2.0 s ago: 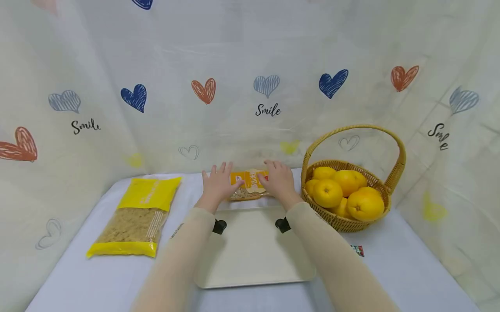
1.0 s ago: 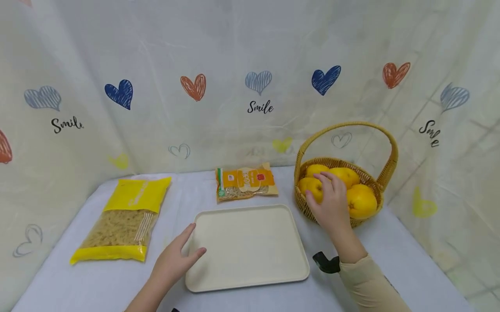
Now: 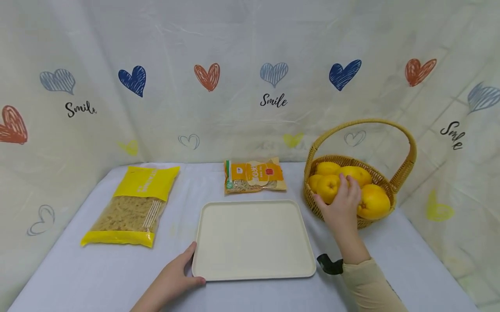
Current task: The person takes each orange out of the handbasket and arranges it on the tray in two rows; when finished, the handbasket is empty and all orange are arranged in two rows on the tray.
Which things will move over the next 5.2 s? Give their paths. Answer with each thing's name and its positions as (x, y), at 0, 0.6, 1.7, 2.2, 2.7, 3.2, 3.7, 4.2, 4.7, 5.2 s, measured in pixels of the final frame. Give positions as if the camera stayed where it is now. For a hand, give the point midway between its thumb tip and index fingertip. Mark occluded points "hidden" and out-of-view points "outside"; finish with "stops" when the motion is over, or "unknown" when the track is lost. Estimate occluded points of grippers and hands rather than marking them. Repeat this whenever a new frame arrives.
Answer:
orange: (329, 188) (325, 187) (218, 201) (208, 203) stops
right hand: (334, 186) (334, 188) (227, 197) (215, 201) (215, 200) (216, 200) (272, 180) (347, 175) (377, 186) (373, 194)

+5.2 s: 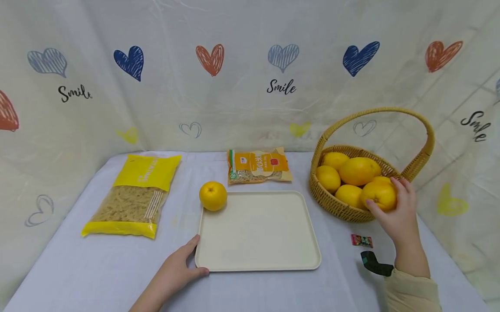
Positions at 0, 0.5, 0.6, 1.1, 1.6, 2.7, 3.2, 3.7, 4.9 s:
orange: (379, 196) (379, 196) (378, 194) (333, 185) (288, 184) (239, 195) stops
right hand: (387, 189) (387, 188) (387, 187) (341, 181) (292, 183) (244, 189) (244, 187) (270, 181) (363, 164)

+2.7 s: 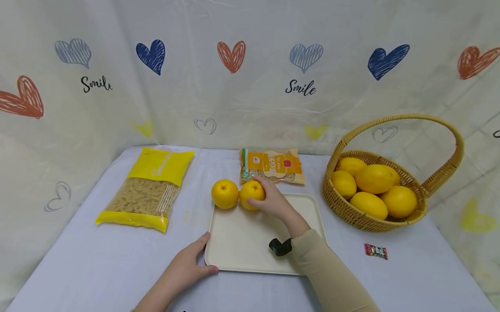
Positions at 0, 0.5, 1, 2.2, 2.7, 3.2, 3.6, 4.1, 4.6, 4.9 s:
orange: (375, 179) (375, 179) (375, 179) (374, 177) (372, 178) (373, 178) (354, 178) (320, 179) (298, 186) (287, 192)
right hand: (256, 189) (257, 187) (284, 183) (383, 171) (382, 173) (384, 173) (367, 178) (330, 179) (308, 184) (295, 190)

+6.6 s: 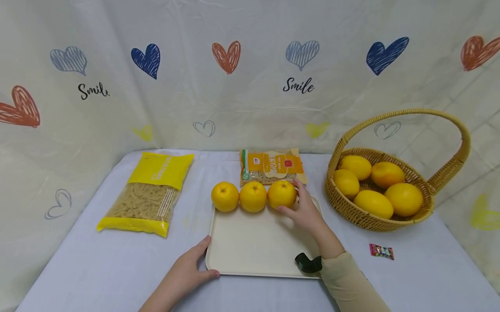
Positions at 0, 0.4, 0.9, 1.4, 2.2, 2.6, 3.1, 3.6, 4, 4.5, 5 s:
orange: (345, 183) (345, 183) (345, 183) (346, 182) (345, 181) (349, 176) (360, 179) (334, 184) (325, 189) (318, 195) (313, 197)
right hand: (293, 192) (320, 178) (363, 171) (355, 176) (350, 179) (356, 174) (370, 176) (343, 184) (334, 185) (325, 191) (320, 194)

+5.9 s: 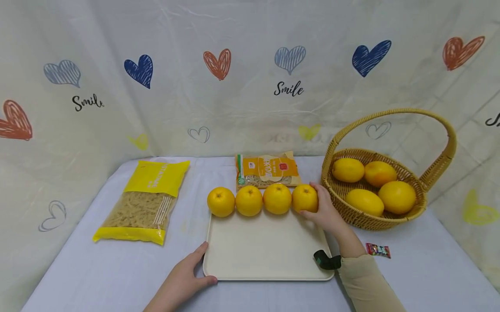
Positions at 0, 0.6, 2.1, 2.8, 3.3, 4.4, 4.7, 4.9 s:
orange: (365, 203) (365, 203) (365, 203) (365, 203) (359, 198) (359, 184) (331, 186) (299, 192)
right hand: (313, 197) (312, 196) (336, 182) (369, 186) (363, 194) (371, 179) (341, 182) (308, 186)

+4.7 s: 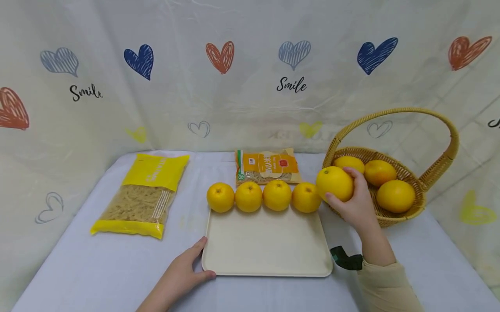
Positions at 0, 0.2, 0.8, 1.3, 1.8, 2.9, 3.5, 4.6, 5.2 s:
orange: (334, 185) (302, 190) (246, 204) (225, 214) (219, 221) stops
right hand: (342, 180) (310, 184) (249, 203) (230, 212) (224, 219) (229, 213) (341, 171) (394, 185) (396, 186)

